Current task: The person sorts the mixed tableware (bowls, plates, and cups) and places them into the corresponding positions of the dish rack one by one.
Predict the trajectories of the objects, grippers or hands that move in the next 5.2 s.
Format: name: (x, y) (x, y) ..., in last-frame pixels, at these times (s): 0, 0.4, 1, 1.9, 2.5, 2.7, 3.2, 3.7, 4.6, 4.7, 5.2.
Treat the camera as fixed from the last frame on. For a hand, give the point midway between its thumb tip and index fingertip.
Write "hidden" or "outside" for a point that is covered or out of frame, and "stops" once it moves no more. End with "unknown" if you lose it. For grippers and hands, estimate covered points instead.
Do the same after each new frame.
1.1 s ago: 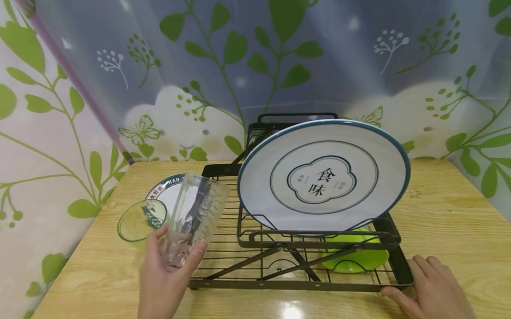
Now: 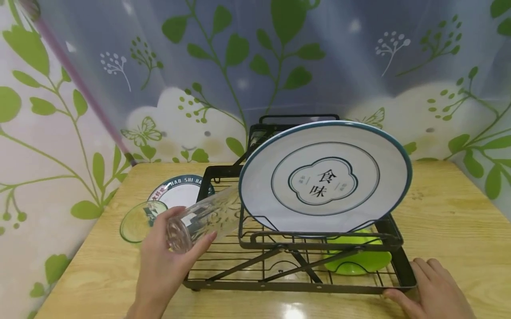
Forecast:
clear textured glass: (204, 222) (204, 217) (203, 212) (218, 205) (220, 201) (220, 201) (220, 200) (220, 202) stops
left hand: (203, 218) (206, 206) (206, 196) (220, 189) (221, 186) (221, 185) (220, 183) (220, 185) (210, 189) (209, 191) (188, 215)

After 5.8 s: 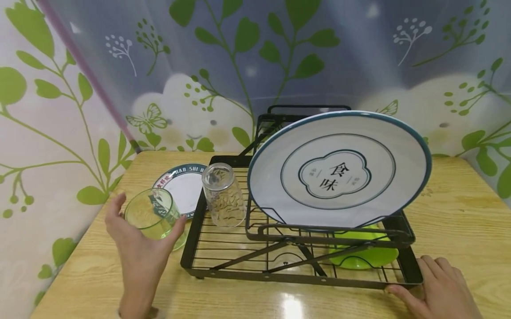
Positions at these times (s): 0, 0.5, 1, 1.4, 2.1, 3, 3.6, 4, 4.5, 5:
green translucent glass: (157, 220) (157, 220) (156, 220) (156, 220) (160, 220) (161, 219) (163, 215) (163, 216) (170, 210) (170, 210)
left hand: (161, 204) (163, 219) (173, 226) (177, 225) (181, 225) (179, 225) (183, 219) (183, 219) (188, 216) (188, 215)

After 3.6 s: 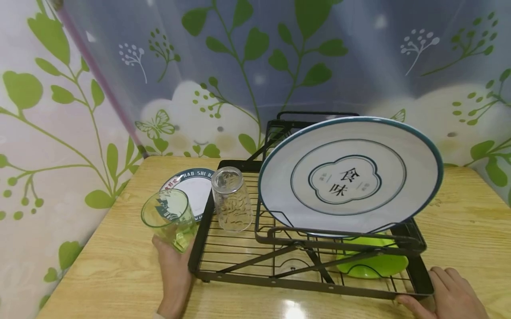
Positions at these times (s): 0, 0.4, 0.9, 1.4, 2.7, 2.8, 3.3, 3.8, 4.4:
green translucent glass: (170, 220) (170, 220) (178, 214) (177, 214) (179, 213) (178, 215) (176, 219) (175, 219) (162, 217)
right hand: (401, 284) (401, 285) (404, 280) stops

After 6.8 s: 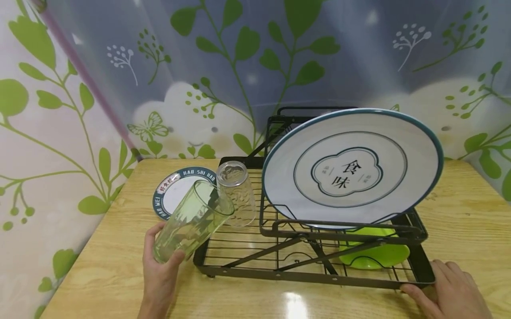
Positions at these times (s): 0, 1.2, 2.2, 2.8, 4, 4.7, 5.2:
green translucent glass: (192, 222) (195, 234) (217, 235) (225, 229) (230, 227) stops
left hand: (182, 229) (178, 228) (216, 223) (229, 214) (239, 218) (239, 218) (231, 214)

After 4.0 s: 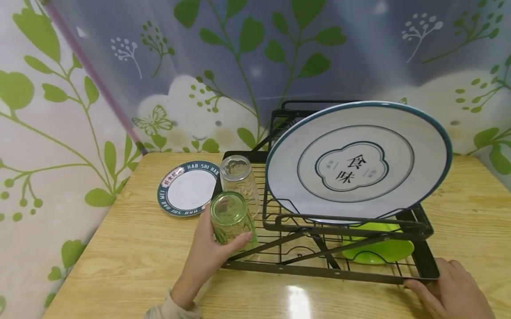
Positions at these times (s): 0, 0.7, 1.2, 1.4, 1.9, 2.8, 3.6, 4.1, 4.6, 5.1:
left hand: (242, 213) (242, 213) (234, 208) (196, 198) (176, 214) (186, 206) stops

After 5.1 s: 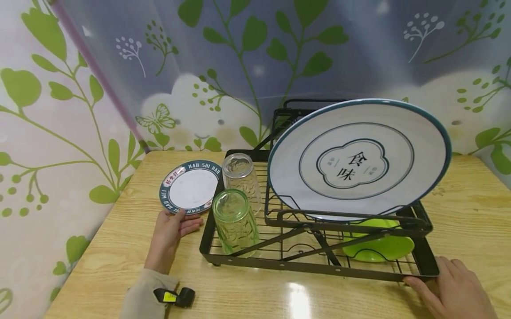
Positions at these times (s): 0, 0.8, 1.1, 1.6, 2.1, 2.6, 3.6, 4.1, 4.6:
small white plate with teal lettered rim: (192, 187) (192, 188) (190, 187) (180, 185) stops
left hand: (190, 205) (184, 206) (182, 205) (174, 204) stops

